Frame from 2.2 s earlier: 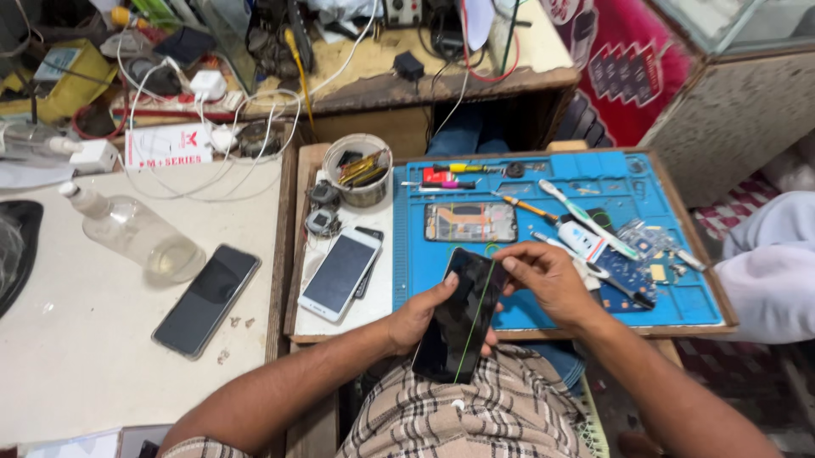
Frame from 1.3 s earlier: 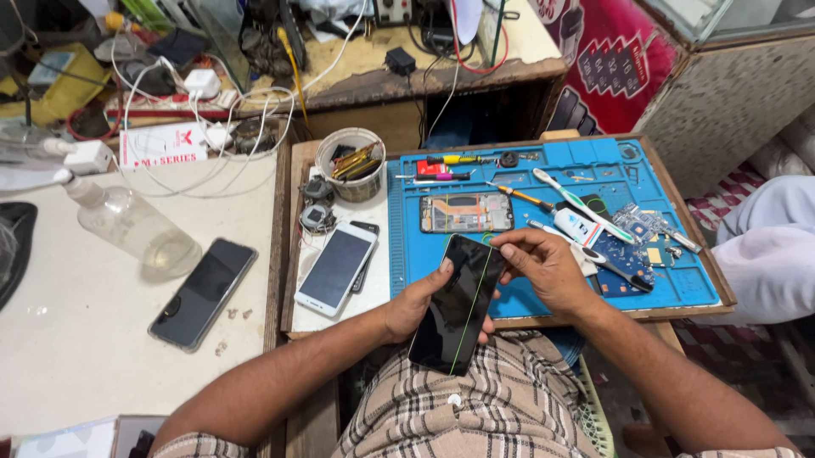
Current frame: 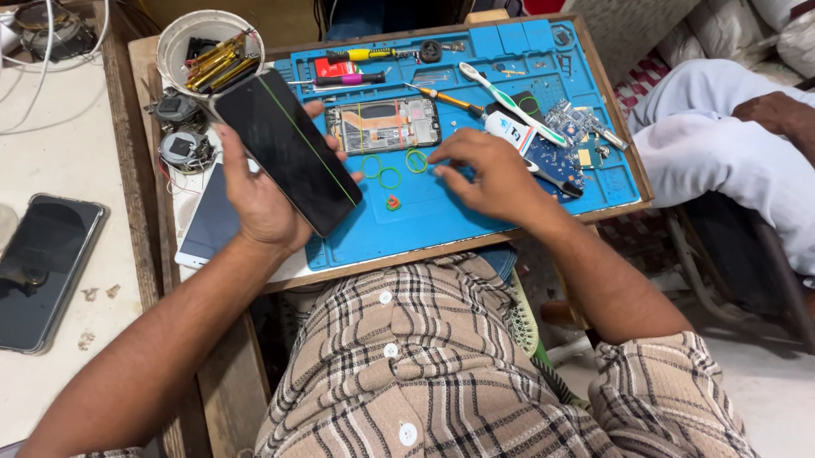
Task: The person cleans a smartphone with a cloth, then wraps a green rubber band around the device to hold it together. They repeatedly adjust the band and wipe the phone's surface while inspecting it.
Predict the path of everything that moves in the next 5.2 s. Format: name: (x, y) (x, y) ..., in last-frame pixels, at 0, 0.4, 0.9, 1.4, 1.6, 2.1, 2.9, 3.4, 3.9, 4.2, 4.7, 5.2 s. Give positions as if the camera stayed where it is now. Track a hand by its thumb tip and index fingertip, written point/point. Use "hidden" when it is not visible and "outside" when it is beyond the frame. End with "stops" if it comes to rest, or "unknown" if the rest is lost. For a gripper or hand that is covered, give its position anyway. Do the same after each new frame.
cream smartphone with round camera: (288, 153) (285, 156) (300, 161) (303, 161) (305, 162) (307, 162) (322, 165) (360, 190) (372, 198) (336, 169) (333, 164) (327, 158)
green rubber band: (307, 140) (306, 150) (319, 158) (323, 159) (326, 158) (322, 160) hidden hidden hidden (318, 172) (317, 170) (309, 165)
green rubber band: (390, 178) (390, 178) (390, 178) (390, 178) (390, 178) (388, 183) (415, 162) (435, 146) (363, 155) (351, 169) (354, 167) (348, 162)
left hand: (208, 126)/(316, 107) (205, 126)/(313, 115) (239, 127)/(333, 121) (245, 127)/(337, 119) (248, 127)/(340, 120) (258, 130)/(335, 128) (319, 152)/(310, 128) (366, 186)/(355, 153) (376, 187)/(371, 161) (323, 149)/(322, 126) (316, 140)/(317, 126) (314, 138)/(314, 132)
right hand: (438, 175)/(435, 162) (429, 185)/(427, 173) (437, 167)/(438, 156) (440, 166)/(444, 153) (440, 168)/(435, 159) (404, 196)/(401, 188) (419, 339)/(418, 330) (434, 161)/(423, 118) (394, 198)/(386, 170) (371, 232)/(358, 202) (367, 223)/(352, 188) (376, 205)/(357, 177)

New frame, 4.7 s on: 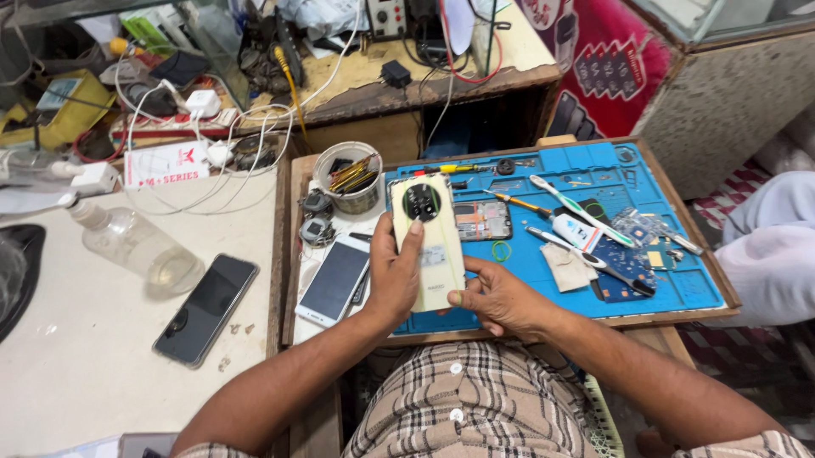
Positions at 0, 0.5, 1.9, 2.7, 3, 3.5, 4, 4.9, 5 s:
cream smartphone with round camera: (428, 244) (423, 239) (459, 275) (486, 308) (445, 258) (409, 240) (411, 241) (387, 223) (385, 222)
green rubber band: (415, 248) (410, 244) (445, 273) (469, 305) (432, 262) (398, 243) (402, 246) (384, 227) (381, 226)
green rubber band: (443, 248) (439, 244) (472, 281) (499, 314) (459, 265) (427, 238) (429, 239) (406, 219) (403, 218)
left hand: (417, 225)/(419, 215) (416, 224)/(416, 220) (417, 241)/(490, 265) (448, 270)/(517, 306) (393, 239)/(471, 245) (372, 232)/(433, 214) (373, 235)/(434, 218) (347, 219)/(409, 205) (341, 215)/(406, 201)
right hand: (450, 293)/(440, 265) (459, 280)/(445, 256) (568, 224)/(538, 224) (538, 236)/(519, 250) (507, 264)/(504, 218) (458, 304)/(457, 252) (449, 317)/(459, 253) (519, 254)/(517, 240) (510, 267)/(505, 255)

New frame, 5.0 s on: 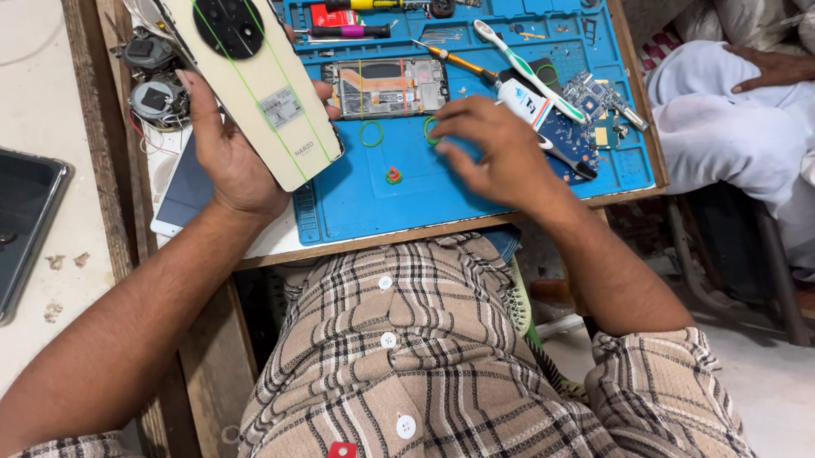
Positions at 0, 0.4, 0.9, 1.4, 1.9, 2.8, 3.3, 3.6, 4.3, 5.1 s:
cream smartphone with round camera: (259, 87) (288, 96) (350, 148) (368, 161) (357, 154) (361, 168) (348, 154) (353, 156) (360, 158) (319, 142)
green rubber band: (252, 94) (277, 99) (338, 148) (356, 160) (341, 152) (347, 166) (334, 153) (338, 154) (345, 155) (309, 161)
green rubber band: (288, 80) (316, 90) (375, 149) (389, 166) (377, 157) (381, 174) (369, 159) (373, 160) (382, 164) (347, 130)
green rubber band: (393, 179) (397, 183) (423, 144) (424, 144) (423, 145) (412, 145) (438, 135) (430, 148) (432, 143) (411, 187)
small red rubber band: (393, 173) (406, 157) (422, 136) (422, 135) (418, 138) (437, 129) (450, 124) (433, 150) stops
left hand: (170, 73)/(289, 50) (218, 90)/(326, 57) (336, 168)/(393, 135) (358, 187)/(402, 142) (337, 164)/(391, 133) (342, 168)/(395, 141) (325, 154)/(387, 127) (330, 162)/(385, 129) (342, 172)/(391, 134) (376, 275)/(356, 91)
right hand: (441, 153)/(435, 136) (401, 182)/(401, 173) (431, 138)/(431, 128) (428, 138)/(428, 126) (432, 134)/(431, 126) (419, 146)/(416, 135) (443, 129)/(444, 120) (430, 148)/(423, 130) (448, 130)/(436, 134) (410, 190)/(377, 141)

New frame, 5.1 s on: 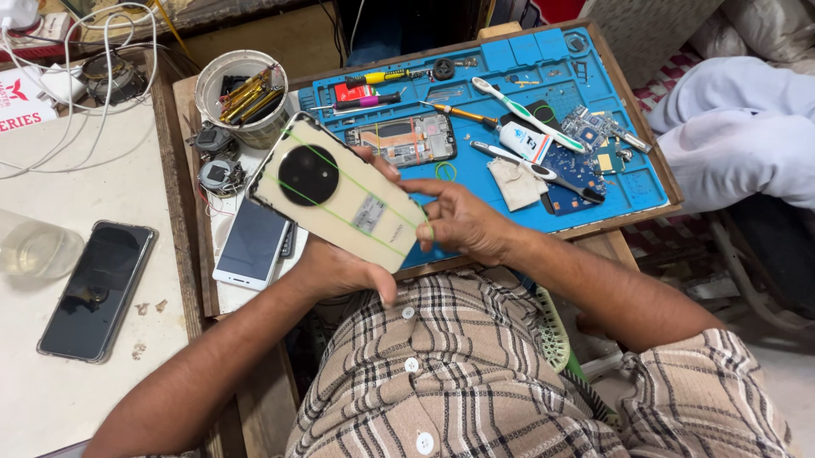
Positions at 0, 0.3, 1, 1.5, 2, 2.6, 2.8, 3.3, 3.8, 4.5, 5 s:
cream smartphone with round camera: (339, 195) (350, 231) (403, 240) (349, 204) (355, 205) (426, 243) (433, 257) (430, 264) (395, 250) (402, 251) (401, 253)
green rubber band: (327, 210) (354, 249) (418, 248) (368, 203) (374, 201) hidden hidden hidden (411, 255) (419, 253) (418, 253)
green rubber band: (357, 183) (355, 210) (393, 231) (333, 205) (336, 204) hidden hidden hidden (382, 244) stops
green rubber band: (420, 226) (414, 240) (426, 204) (415, 177) (440, 174) (462, 214) (456, 253) (434, 263) (417, 221) (411, 210) (409, 212)
left hand: (386, 302)/(364, 152) (417, 311)/(356, 177) (365, 214)/(432, 223) (353, 196)/(396, 181) (365, 209)/(400, 183) (444, 277)/(452, 255) (449, 295)/(449, 276) (450, 305)/(436, 288) (387, 210)/(435, 230) (373, 209)/(439, 219) (368, 207)/(438, 220)
right hand: (419, 228)/(392, 189) (409, 231)/(383, 231) (437, 206)/(428, 215) (513, 172)/(499, 186) (582, 141)/(585, 112) (477, 257)/(429, 180) (455, 285)/(427, 238) (440, 284)/(428, 256) (448, 225)/(434, 177) (453, 215)/(439, 179) (451, 216)/(439, 183)

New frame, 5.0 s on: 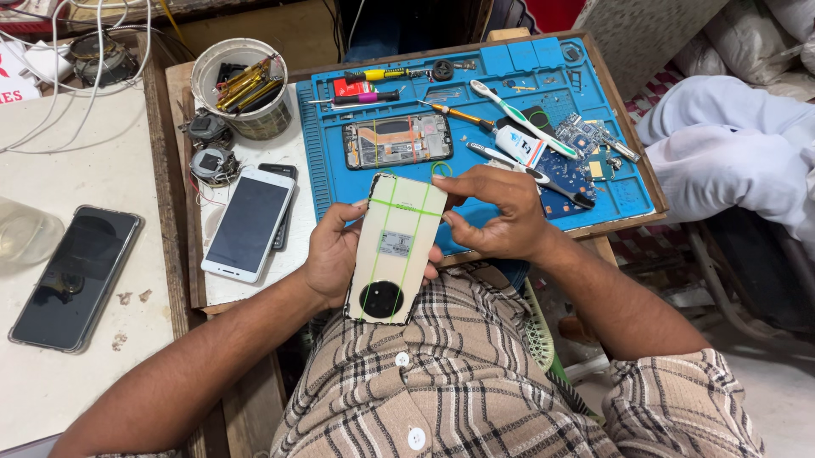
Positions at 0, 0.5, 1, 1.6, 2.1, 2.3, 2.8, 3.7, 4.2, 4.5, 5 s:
left hand: (364, 202)/(432, 219) (363, 201)/(433, 217) (353, 185)/(431, 207) (370, 196)/(428, 206) (372, 199)/(421, 212) (371, 198)/(423, 213) (372, 198)/(422, 213) (364, 204)/(419, 226) (368, 200)/(420, 211) (369, 201)/(413, 202) (365, 202)/(416, 222)
right hand: (446, 215)/(436, 182) (447, 208)/(434, 179) (420, 237)/(424, 178) (401, 260)/(407, 184) (388, 265)/(402, 179) (383, 279)/(398, 176) (385, 282)/(390, 176) (380, 267)/(391, 172) (394, 250)/(396, 176) (389, 284)/(392, 171) (383, 292)/(386, 173)

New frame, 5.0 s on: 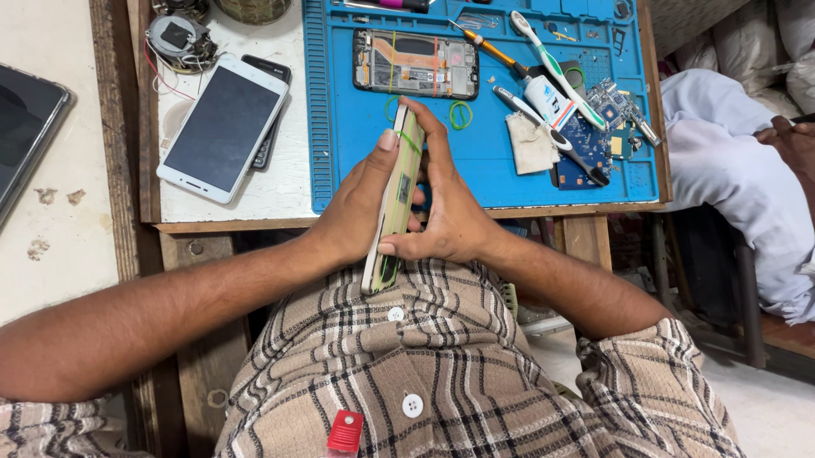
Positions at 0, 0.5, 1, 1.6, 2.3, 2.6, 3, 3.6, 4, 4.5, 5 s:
cream smartphone with round camera: (395, 198) (396, 196) (396, 194) (397, 200) (362, 130) (364, 136) (367, 139) (366, 137) (389, 157) (402, 179) (390, 139)
green rubber band: hidden hidden (410, 205) (414, 208) (381, 132) (383, 138) (387, 141) (386, 138) (410, 161) (421, 183) (412, 135)
green rubber band: hidden hidden (386, 190) (385, 194) (345, 127) (344, 133) (350, 135) (350, 136) (376, 152) (392, 172) (375, 138)
green rubber band: (410, 142) (413, 142) (425, 147) (421, 148) (370, 60) (373, 63) (376, 66) (370, 68) (405, 97) (422, 123) (394, 77)
small red rubber band: hidden hidden hidden hidden (449, 137) (447, 140) (451, 145) (459, 138) (473, 131) (461, 141) (523, 119)
left hand: (384, 133)/(425, 169) (383, 131)/(426, 164) (380, 119)/(442, 162) (357, 115)/(449, 163) (280, 29)/(417, 73) (276, 34)/(421, 93) (279, 34)/(424, 95) (283, 36)/(415, 91) (385, 120)/(431, 107) (408, 142)/(441, 136) (348, 75)/(423, 75)
right hand: (383, 245)/(410, 103) (379, 236)/(416, 100) (416, 181)/(425, 114) (445, 164)/(437, 121) (481, 142)/(477, 124) (463, 155)/(454, 139) (464, 156)/(458, 138) (466, 141)/(465, 125) (469, 134)/(462, 122) (470, 150)/(469, 140) (518, 124)/(533, 129)

